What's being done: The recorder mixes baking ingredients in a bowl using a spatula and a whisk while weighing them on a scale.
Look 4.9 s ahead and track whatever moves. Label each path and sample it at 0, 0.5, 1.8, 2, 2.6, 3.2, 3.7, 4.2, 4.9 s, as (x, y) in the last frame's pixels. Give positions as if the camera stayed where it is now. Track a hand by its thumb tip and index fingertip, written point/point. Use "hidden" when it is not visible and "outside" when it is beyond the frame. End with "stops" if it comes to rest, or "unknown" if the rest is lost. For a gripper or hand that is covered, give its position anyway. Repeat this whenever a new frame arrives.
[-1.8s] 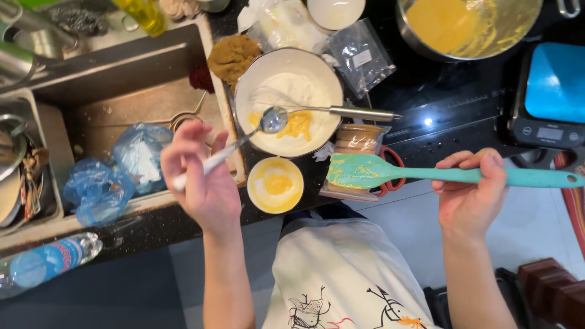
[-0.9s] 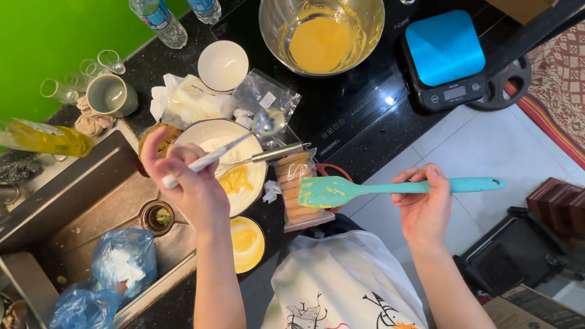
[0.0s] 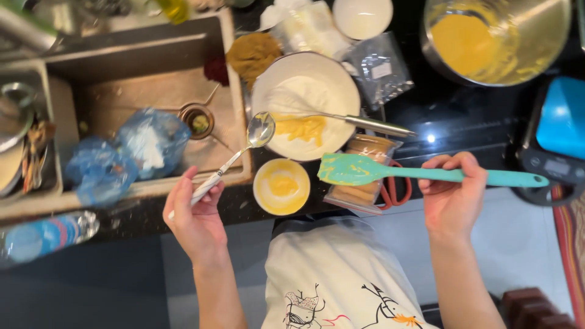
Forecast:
metal spoon with white handle: (223, 169) (235, 217) (349, 202) (398, 187) (442, 133) (415, 116) (411, 124) stops
teal silicone spatula: (430, 174) (396, 175) (517, 259) (573, 244) (455, 152) (419, 129) (430, 120) (578, 203) (323, 213)
left hand: (183, 184)/(192, 170) (201, 234)/(221, 227) (339, 230)/(334, 216) (390, 225)/(385, 209) (449, 175)/(437, 161) (443, 177)/(438, 160) (435, 185)/(434, 175) (340, 225)/(340, 221) (256, 193)/(260, 177)
right hand: (470, 159)/(450, 171) (423, 157)/(410, 170) outside/(557, 289) outside/(579, 253) (445, 155)/(445, 161) (418, 137)/(424, 142) (415, 138)/(433, 138) outside/(562, 185) (321, 220)/(324, 214)

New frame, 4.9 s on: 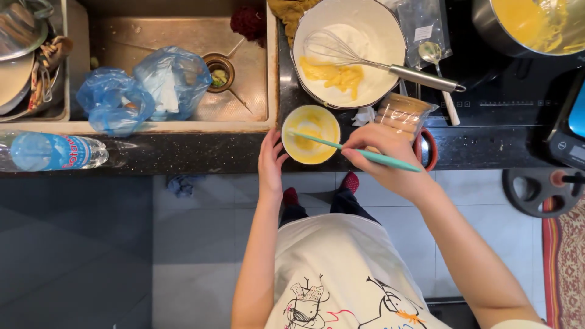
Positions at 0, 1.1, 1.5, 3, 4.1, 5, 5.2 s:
teal silicone spatula: (349, 149) (379, 150) (373, 175) (370, 148) (382, 175) (383, 207) (384, 201)
small white bowl with dark rim and blue flower: (311, 134) (305, 138) (305, 168) (312, 188) (309, 158) (292, 157) (275, 164)
left hand: (268, 140)/(273, 128) (271, 142)/(279, 131) (267, 159)/(294, 146) (279, 143)/(320, 158) (283, 159)/(291, 120) (305, 206)/(251, 153) (238, 205)/(250, 153)
right hand: (347, 155)/(350, 150) (396, 143)/(383, 152) (378, 174)/(370, 173) (376, 153)/(363, 138) (412, 189)/(388, 171) (398, 205)/(372, 208) (411, 211)/(387, 206)

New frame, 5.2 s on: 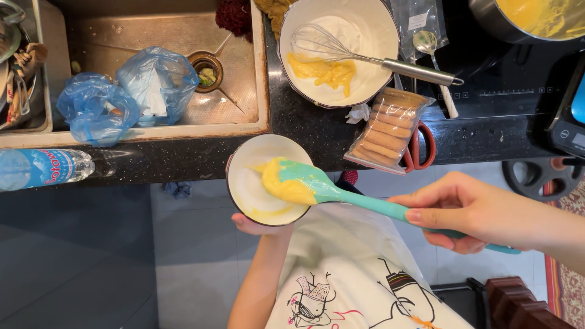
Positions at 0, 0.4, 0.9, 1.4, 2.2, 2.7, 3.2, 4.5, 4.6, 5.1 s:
teal silicone spatula: (386, 208) (393, 216) (385, 211) (369, 200) (380, 113) (377, 134) (404, 153) (410, 150) (415, 152) (395, 188)
small white bowl with dark rim and blue flower: (270, 180) (272, 184) (288, 192) (297, 193) (301, 181) (320, 168) (305, 171) (322, 205) (320, 202) (312, 175)
left hand: (234, 220)/(244, 162) (273, 233)/(232, 161) (282, 245)/(249, 163) (247, 220)/(266, 162) (253, 178)/(291, 150) (266, 155)/(320, 133) (260, 150)/(317, 130) (310, 159)/(336, 173) (305, 156)/(334, 173) (285, 145)/(314, 134)
right hand: (414, 220)/(389, 213) (410, 222)/(390, 220) (394, 213)/(375, 213) (397, 214)/(371, 198) (407, 154)/(408, 133) (392, 172)/(390, 151) (429, 195)/(419, 167) (445, 164)/(387, 143) (459, 163)/(402, 141) (428, 202)/(415, 195)

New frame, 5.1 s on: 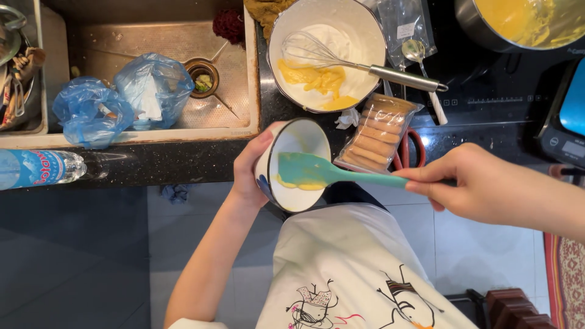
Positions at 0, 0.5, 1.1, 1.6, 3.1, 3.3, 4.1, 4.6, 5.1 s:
teal silicone spatula: (379, 179) (366, 217) (370, 193) (377, 177) (359, 196) (367, 207) (355, 170) (360, 183) (372, 212)
small white bowl with dark rim and blue flower: (293, 165) (275, 169) (266, 191) (277, 197) (246, 160) (240, 157) (260, 185) (260, 179) (275, 176)
left hand: (266, 135)/(296, 125) (283, 205)/(252, 148) (229, 149)/(271, 156) (256, 166)/(279, 160) (202, 142)/(232, 122) (211, 157)/(227, 121) (230, 139)/(266, 154) (239, 144)/(264, 143) (306, 217)/(257, 174)
right hand: (410, 192)/(400, 185) (383, 216)/(357, 220) (418, 215)/(360, 189) (436, 200)/(384, 168) (381, 203)/(374, 203) (385, 210)/(382, 216) (433, 199)/(371, 169) (390, 200)/(362, 176) (387, 207)/(366, 215)

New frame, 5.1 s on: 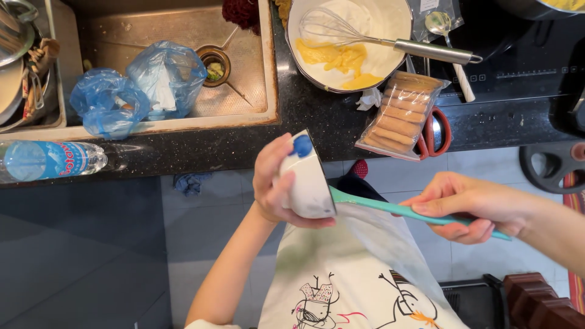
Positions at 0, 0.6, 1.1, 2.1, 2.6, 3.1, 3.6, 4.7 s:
teal silicone spatula: (402, 211) (417, 189) (388, 190) (382, 217) (397, 185) (368, 178) (357, 175) (396, 165)
small white bowl with dark rim and blue flower: (306, 175) (275, 176) (285, 190) (300, 209) (281, 175) (284, 177) (298, 200) (287, 187)
left hand: (338, 218)/(291, 174) (216, 159)/(266, 141) (263, 174)/(289, 145) (296, 159)/(316, 182) (263, 171)/(283, 135) (246, 167)/(282, 131) (278, 145)/(306, 162) (269, 139)/(302, 154)
right hand: (419, 207)/(396, 214) (462, 203)/(442, 197) (418, 193)/(407, 195) (454, 217)/(403, 202) (407, 185)/(405, 193) (393, 182)/(381, 179) (402, 189)/(367, 166) (428, 183)/(404, 158)

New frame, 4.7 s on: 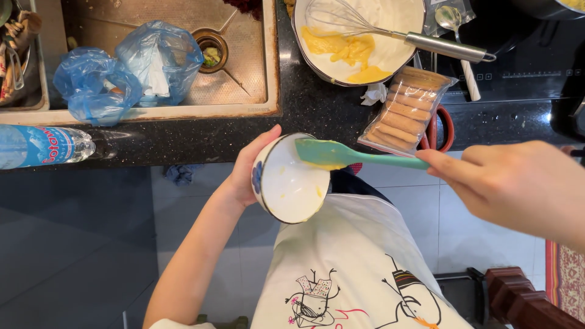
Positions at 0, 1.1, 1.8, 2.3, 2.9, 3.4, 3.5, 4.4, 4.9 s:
teal silicone spatula: (407, 162) (385, 193) (392, 152) (371, 119) (396, 162) (384, 140) (377, 143) (414, 179) (377, 174)
small white bowl with dark rim and blue flower: (291, 178) (279, 141) (270, 142) (276, 141) (263, 119) (260, 116) (262, 116) (275, 114) (269, 111)
left hand: (275, 127)/(308, 145) (233, 123)/(262, 104) (233, 134)/(283, 120) (247, 135)/(290, 121) (240, 106)/(282, 105) (237, 103)/(282, 103) (237, 102)/(281, 103) (240, 89)/(282, 87) (230, 90)/(276, 88)
right hand: (440, 182)/(416, 154) (419, 192)/(403, 199) (424, 186)/(403, 177) (381, 159)/(386, 136) (408, 206)/(411, 184) (402, 181)/(392, 169) (396, 180)/(385, 170) (427, 223)/(438, 198) (397, 213)/(402, 190)

